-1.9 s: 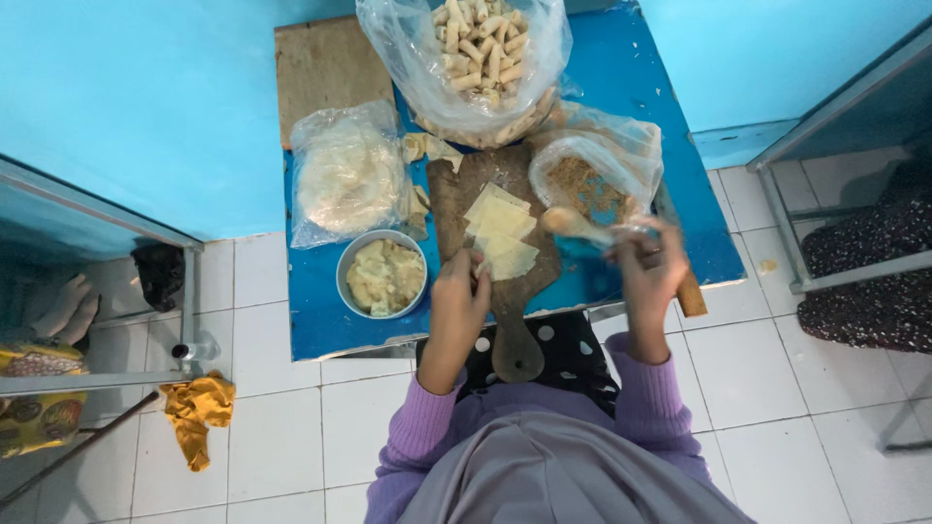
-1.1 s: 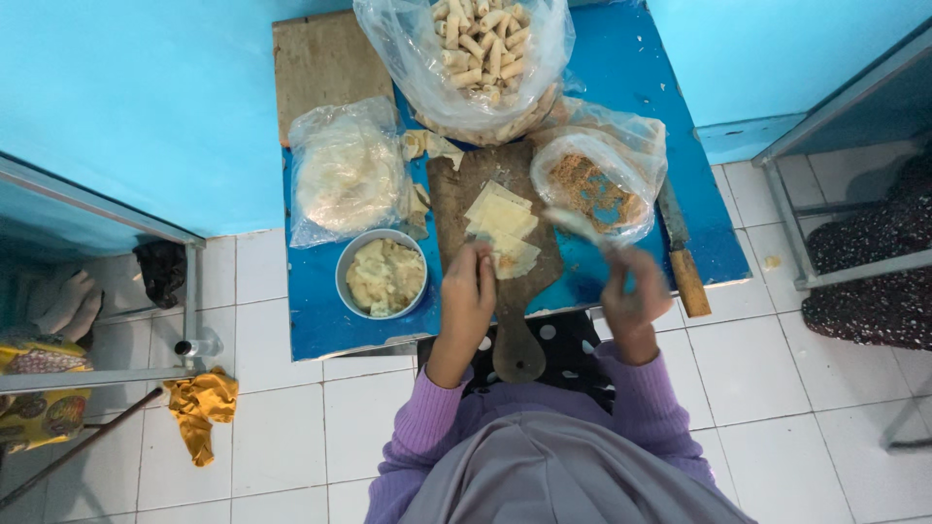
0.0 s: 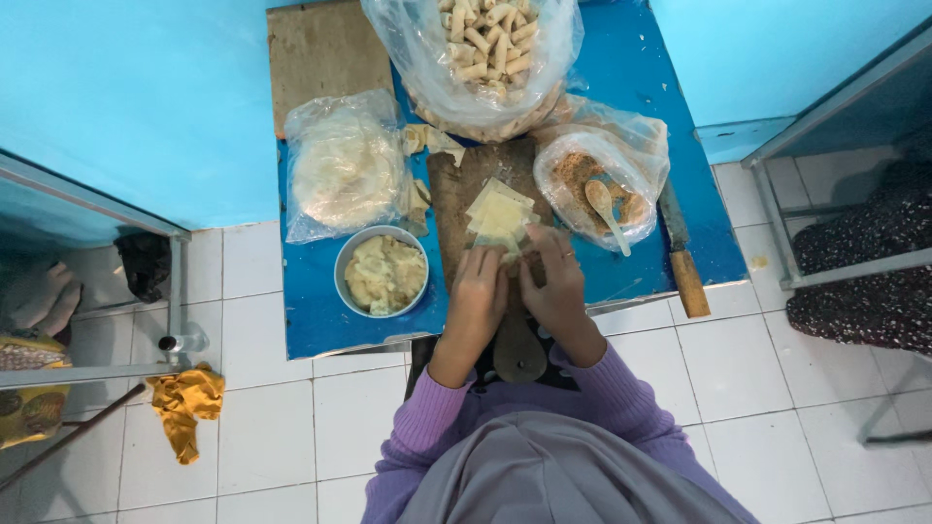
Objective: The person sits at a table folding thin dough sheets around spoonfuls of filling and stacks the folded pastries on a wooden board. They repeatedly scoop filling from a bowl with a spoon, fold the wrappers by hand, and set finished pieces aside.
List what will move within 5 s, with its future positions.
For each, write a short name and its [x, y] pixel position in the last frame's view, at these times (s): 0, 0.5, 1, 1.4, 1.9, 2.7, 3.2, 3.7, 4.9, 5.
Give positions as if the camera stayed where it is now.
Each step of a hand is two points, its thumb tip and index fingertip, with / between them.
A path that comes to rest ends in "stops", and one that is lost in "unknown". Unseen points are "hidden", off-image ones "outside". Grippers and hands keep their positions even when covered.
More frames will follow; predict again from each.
small plastic spoon: [607, 213] [607, 213] [607, 213] [607, 213] [607, 213] [607, 213] [607, 213] [607, 213] [592, 192] [587, 199]
thin dough wrapper: [502, 250] [483, 248] [480, 244] [488, 240] [482, 233] [485, 217] [489, 222] [499, 42] hidden hidden
left hand: [503, 271]/[504, 247] [485, 281]/[486, 262] [477, 268]/[482, 255] [481, 256]/[482, 247] [474, 243]/[477, 238] [476, 220]/[477, 200] [492, 228]/[477, 199] [489, 228]/[474, 205] [479, 215]/[468, 202] [476, 222]/[464, 208]
right hand: [522, 262]/[529, 227] [511, 278]/[499, 243] [499, 264]/[498, 230] [504, 254]/[500, 235] [499, 239]/[494, 210] [497, 223]/[490, 197] [504, 228]/[504, 189] [548, 125]/[587, 60] [606, 197]/[620, 186] [601, 201]/[614, 188]

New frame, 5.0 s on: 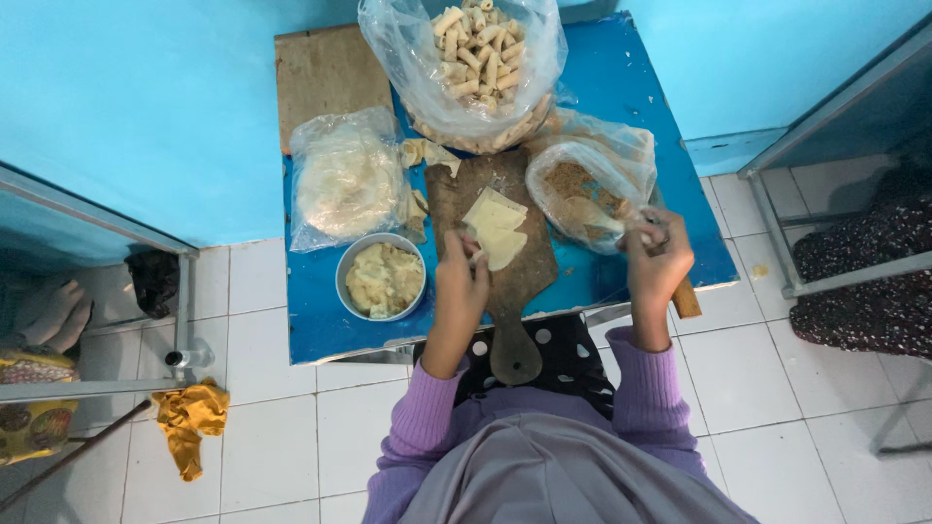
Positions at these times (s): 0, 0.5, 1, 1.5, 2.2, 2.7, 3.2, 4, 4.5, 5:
small plastic spoon: [607, 221] [511, 256] [571, 223] [587, 214] stops
thin dough wrapper: [499, 243] [488, 262] [489, 259] [488, 256] [483, 251] [477, 248] [479, 248] [478, 249] [479, 245] [477, 241]
left hand: [483, 255]/[469, 239] [467, 266]/[455, 248] [465, 265]/[466, 256] [478, 273]/[482, 260] [484, 272]/[489, 258] [483, 272]/[485, 260] [487, 278]/[484, 261] [484, 273]/[482, 263] [477, 258]/[478, 252] [474, 257]/[473, 239]
right hand: [628, 225]/[643, 209] [539, 261]/[545, 247] [599, 232]/[610, 227] [516, 265]/[521, 243] [507, 255]/[512, 233] [497, 277]/[494, 250] [499, 266]/[496, 240] [498, 267]/[490, 242] [495, 253]/[483, 222] [488, 246]/[478, 224]

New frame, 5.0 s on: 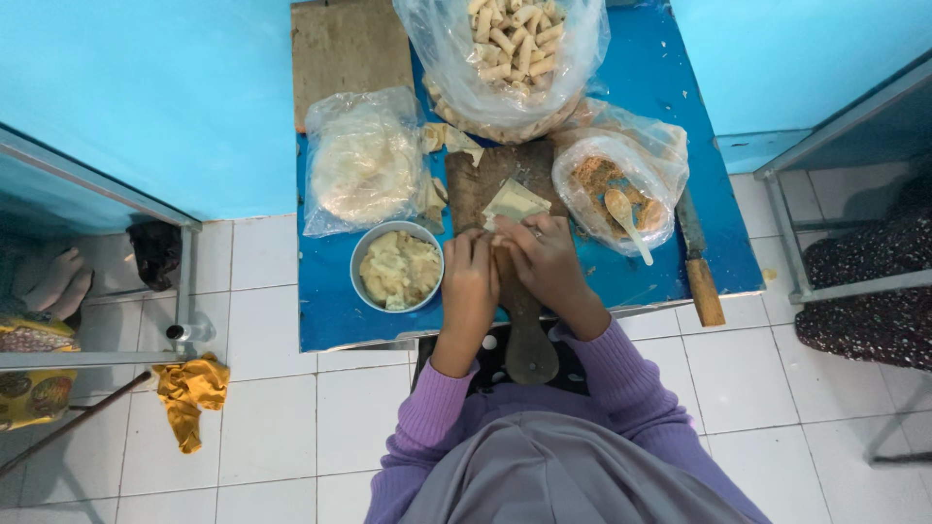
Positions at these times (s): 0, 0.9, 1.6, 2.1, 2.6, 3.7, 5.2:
small plastic spoon: [626, 221] [626, 221] [622, 224] [631, 227] [629, 226] [541, 281] [632, 221]
thin dough wrapper: [498, 240] [561, 144] hidden hidden hidden hidden hidden
thin dough wrapper: [515, 202] [515, 202] [521, 211] [526, 228] [524, 282] stops
left hand: [489, 255]/[489, 235] [511, 249]/[496, 222] [516, 226]/[500, 218] [512, 224]/[503, 212] [506, 280]/[496, 263] [496, 287]/[488, 269] [507, 297]/[513, 285]
right hand: [507, 244]/[497, 219] [589, 165]/[601, 80] [620, 236]/[643, 210] [632, 226]/[661, 203] [647, 221]/[669, 204] [567, 291]/[583, 276] [533, 291]/[546, 249]

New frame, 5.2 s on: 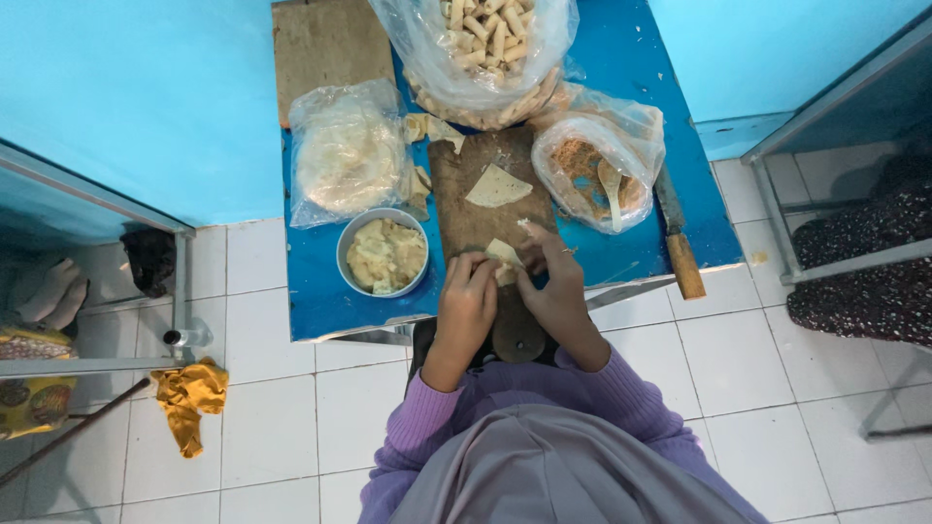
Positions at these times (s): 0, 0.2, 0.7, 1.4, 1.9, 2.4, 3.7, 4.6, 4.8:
thin dough wrapper: [504, 259] [500, 257] [497, 253] [502, 255] [499, 252] [496, 248] [511, 7] hidden hidden
left hand: [491, 276]/[496, 264] [495, 272]/[495, 260] [496, 281]/[497, 267] [491, 270]/[491, 262] [493, 270]/[493, 263] [488, 253]/[491, 248] [494, 208]/[477, 187] [488, 178]/[485, 140] [488, 185]/[482, 145]
right hand: [518, 269]/[528, 225] [512, 273]/[523, 232] [511, 282]/[507, 254] [513, 267]/[508, 238] [511, 269]/[502, 233] [505, 259]/[498, 230] [581, 107]/[612, 41] [623, 196]/[636, 178] [623, 197]/[640, 181]

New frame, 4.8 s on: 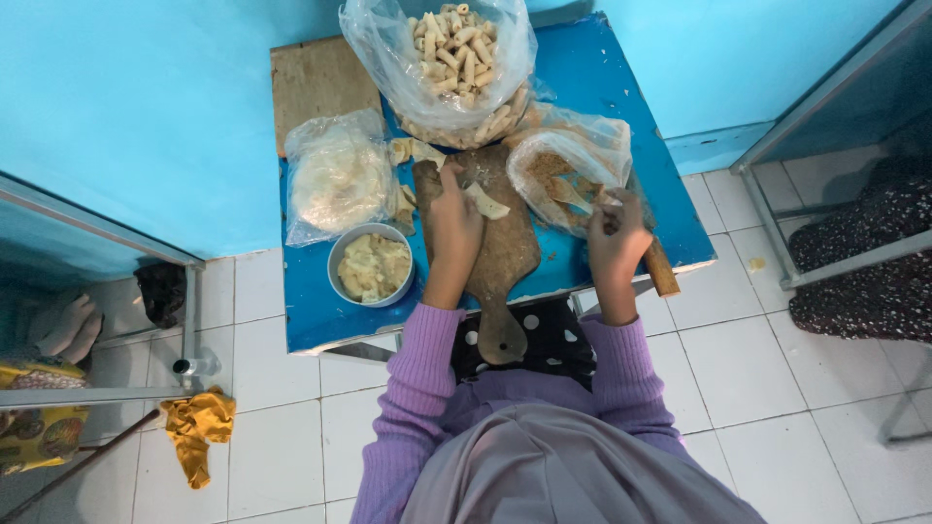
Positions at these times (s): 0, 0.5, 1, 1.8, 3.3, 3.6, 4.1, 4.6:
small plastic spoon: [585, 201] [547, 227] [498, 259] [584, 206] stops
thin dough wrapper: [488, 204] [488, 256] [480, 263] [484, 261] [470, 253] stops
left hand: [467, 198]/[459, 160] [469, 265]/[457, 230] [459, 269]/[436, 231] [471, 274]/[466, 251] [476, 279]/[474, 265] [471, 272]/[469, 265] [470, 274]/[468, 266] [461, 262]/[462, 252]
right hand: [597, 205]/[611, 188] [582, 231]/[594, 212] [534, 268]/[540, 258] [526, 256]/[532, 232] [492, 279]/[480, 240] [487, 269]/[481, 245] [486, 268]/[472, 240] [477, 266]/[463, 229]

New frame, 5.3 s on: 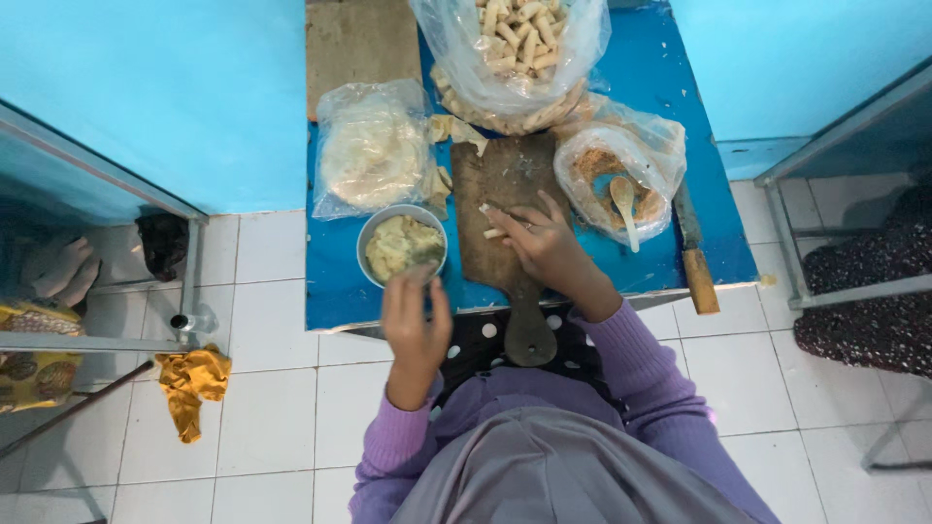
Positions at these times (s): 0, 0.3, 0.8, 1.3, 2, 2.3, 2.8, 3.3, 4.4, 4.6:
thin dough wrapper: [495, 233] [500, 233] [498, 74] hidden hidden hidden hidden hidden hidden hidden
clear plastic wrapper cover: [373, 148] [373, 148] [370, 147] [327, 96] [302, 85] [314, 83] [366, 158] stops
stack of cut dough wrappers: hidden hidden hidden [355, 147] [314, 137] [345, 134] [457, 204] [498, 274] [501, 292] [500, 292]
left hand: [433, 280]/[431, 266] [369, 219]/[366, 212] [447, 173]/[432, 152] [333, 119]/[331, 124] [275, 96]/[287, 104] [323, 98]/[328, 98] [450, 216]/[462, 191] [483, 279]/[492, 255] [488, 301]/[496, 278] [489, 295]/[494, 275]
right hand: [509, 242]/[492, 213] [506, 239]/[479, 206] [493, 108]/[495, 65] [404, 133]/[383, 114] [329, 137]/[304, 67] [373, 106]/[376, 35] [479, 243]/[483, 209] [559, 254]/[576, 224] [519, 292]/[535, 259] [535, 287]/[540, 249]

